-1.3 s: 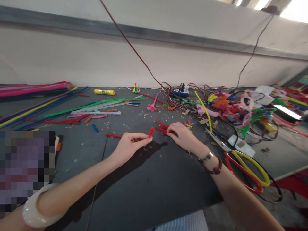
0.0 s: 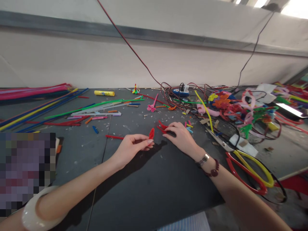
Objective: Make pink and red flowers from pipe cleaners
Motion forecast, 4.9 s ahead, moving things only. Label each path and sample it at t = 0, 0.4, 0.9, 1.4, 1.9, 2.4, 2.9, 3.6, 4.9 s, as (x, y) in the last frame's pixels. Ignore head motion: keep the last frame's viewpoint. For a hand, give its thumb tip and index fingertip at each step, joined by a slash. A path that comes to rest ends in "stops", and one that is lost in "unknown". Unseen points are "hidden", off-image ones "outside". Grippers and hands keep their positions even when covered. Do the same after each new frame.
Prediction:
red pipe cleaner petal bunch: (152, 134) (153, 137) (153, 136) (145, 129) (156, 140) (151, 131) (152, 135) (154, 139) (153, 138)
folded red pipe cleaner piece: (161, 129) (159, 141) hidden hidden hidden hidden hidden hidden hidden
folded red pipe cleaner piece: (165, 127) (165, 127) (165, 127) (161, 129) (158, 139) hidden hidden hidden hidden
folded red pipe cleaner piece: (161, 124) (161, 124) (161, 124) (161, 124) (161, 124) (160, 129) (155, 135) hidden hidden
left hand: (152, 142)/(154, 142) (153, 142)/(154, 143) (153, 144)/(153, 146) (147, 134)/(147, 135) (153, 143)/(153, 146) (149, 137)/(150, 135) (151, 138)/(154, 138) (155, 145)/(158, 144) (156, 146)/(160, 153)
right hand: (165, 133)/(165, 131) (160, 143)/(156, 143) (169, 130)/(164, 128) (168, 130)/(165, 131) (162, 141)/(158, 143) (164, 129)/(161, 130) (159, 139)/(155, 139) (159, 138)/(156, 137) (156, 141)/(154, 143)

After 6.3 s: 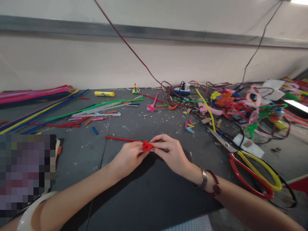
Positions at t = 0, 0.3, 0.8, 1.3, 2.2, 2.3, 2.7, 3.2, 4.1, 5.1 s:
red pipe cleaner petal bunch: (147, 146) (147, 146) (151, 143) (151, 143) (154, 142) (153, 142) (153, 140) (153, 140) (153, 140) (152, 147)
left hand: (150, 150)/(154, 151) (152, 155)/(152, 153) (151, 140)/(154, 136) (150, 141)/(152, 138) (149, 143)/(149, 140) (148, 144)/(149, 142) (145, 142)/(148, 143) (148, 142)/(149, 143) (147, 141)/(149, 137) (145, 143)/(148, 142)
right hand: (152, 148)/(146, 148) (153, 149)/(147, 149) (156, 145)/(151, 143) (153, 146)/(148, 143) (153, 144)/(148, 143) (152, 144)/(147, 144) (152, 148)/(146, 144) (153, 145)/(147, 144) (153, 147)/(151, 151) (150, 156)/(148, 157)

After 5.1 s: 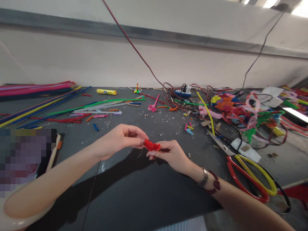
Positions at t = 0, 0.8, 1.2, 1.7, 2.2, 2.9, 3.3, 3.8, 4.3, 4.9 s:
red pipe cleaner petal bunch: (152, 146) (152, 143) (151, 144) (149, 146) (150, 148) (146, 151) (146, 155) (147, 154) (151, 142) (152, 140)
left hand: (146, 142)/(149, 141) (146, 144)/(149, 141) (147, 144)/(150, 141) (147, 141)/(150, 145) (150, 146)/(154, 143) (150, 143)/(153, 146) (150, 149)/(155, 153) (147, 147)/(154, 154) (146, 148)/(151, 138) (151, 146)/(153, 138)
right hand: (150, 155)/(147, 156) (151, 150)/(149, 151) (151, 151)/(148, 153) (150, 153)/(147, 156) (150, 155)/(147, 158) (149, 158)/(148, 162) (150, 158)/(148, 162) (154, 154)/(151, 158) (156, 147)/(153, 147) (157, 145)/(157, 143)

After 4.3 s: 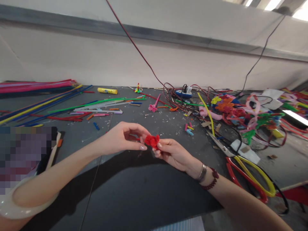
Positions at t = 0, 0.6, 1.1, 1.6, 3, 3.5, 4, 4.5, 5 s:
red pipe cleaner petal bunch: (152, 141) (153, 140) (152, 140) (155, 143) (156, 141) (154, 147) (154, 146) (156, 144) (160, 140)
left hand: (146, 147)/(151, 138) (152, 145)/(154, 137) (151, 144)/(154, 136) (152, 145)/(157, 140) (148, 145)/(155, 146) (151, 143)/(156, 146) (152, 143)/(156, 144) (152, 143)/(154, 143) (151, 144)/(155, 145)
right hand: (157, 146)/(154, 146) (158, 144)/(158, 143) (156, 146)/(149, 142) (158, 149)/(155, 157) (156, 147)/(148, 153) (154, 151)/(148, 157) (154, 150)/(147, 154) (156, 147)/(151, 152) (158, 141)/(156, 147)

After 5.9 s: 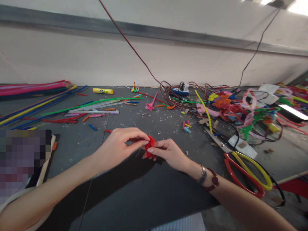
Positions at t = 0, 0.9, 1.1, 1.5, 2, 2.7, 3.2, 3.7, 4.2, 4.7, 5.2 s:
left hand: (147, 142)/(150, 144) (150, 148)/(155, 149) (150, 149)/(156, 147) (151, 155)/(155, 156) (148, 151)/(149, 152) (148, 149)/(148, 152) (148, 148)/(149, 151) (148, 148)/(149, 150) (148, 148)/(150, 148) stops
right hand: (149, 150)/(142, 153) (152, 148)/(146, 151) (152, 148)/(148, 150) (151, 152)/(157, 154) (154, 149)/(157, 143) (156, 139)/(155, 145) (156, 148)/(153, 145) (154, 146)/(152, 141) (154, 147)/(152, 145) (154, 145)/(153, 146) (156, 142)/(153, 141)

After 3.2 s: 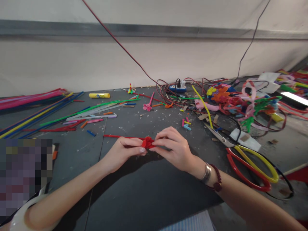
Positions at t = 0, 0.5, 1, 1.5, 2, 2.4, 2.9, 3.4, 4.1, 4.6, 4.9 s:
red pipe cleaner petal bunch: (147, 143) (147, 143) (147, 143) (150, 146) (151, 150) (150, 146) (150, 147) (150, 146) (151, 149) (149, 146) (148, 144)
left hand: (146, 150)/(147, 152) (147, 150)/(148, 152) (147, 149)/(148, 149) (148, 151)/(151, 150) (148, 150)/(149, 149) (146, 148)/(147, 146) (146, 148)/(147, 146) (145, 149)/(144, 147) (147, 149)/(146, 147) (146, 148)/(144, 145) (144, 148)/(142, 145)
right hand: (154, 149)/(151, 147) (152, 148)/(150, 143) (151, 148)/(150, 147) (152, 147)/(151, 147) (153, 144)/(150, 143) (155, 145)/(151, 141) (155, 145)/(150, 142) (154, 144)/(150, 140) (154, 146)/(148, 145) (154, 144)/(152, 146) (153, 147)/(152, 153)

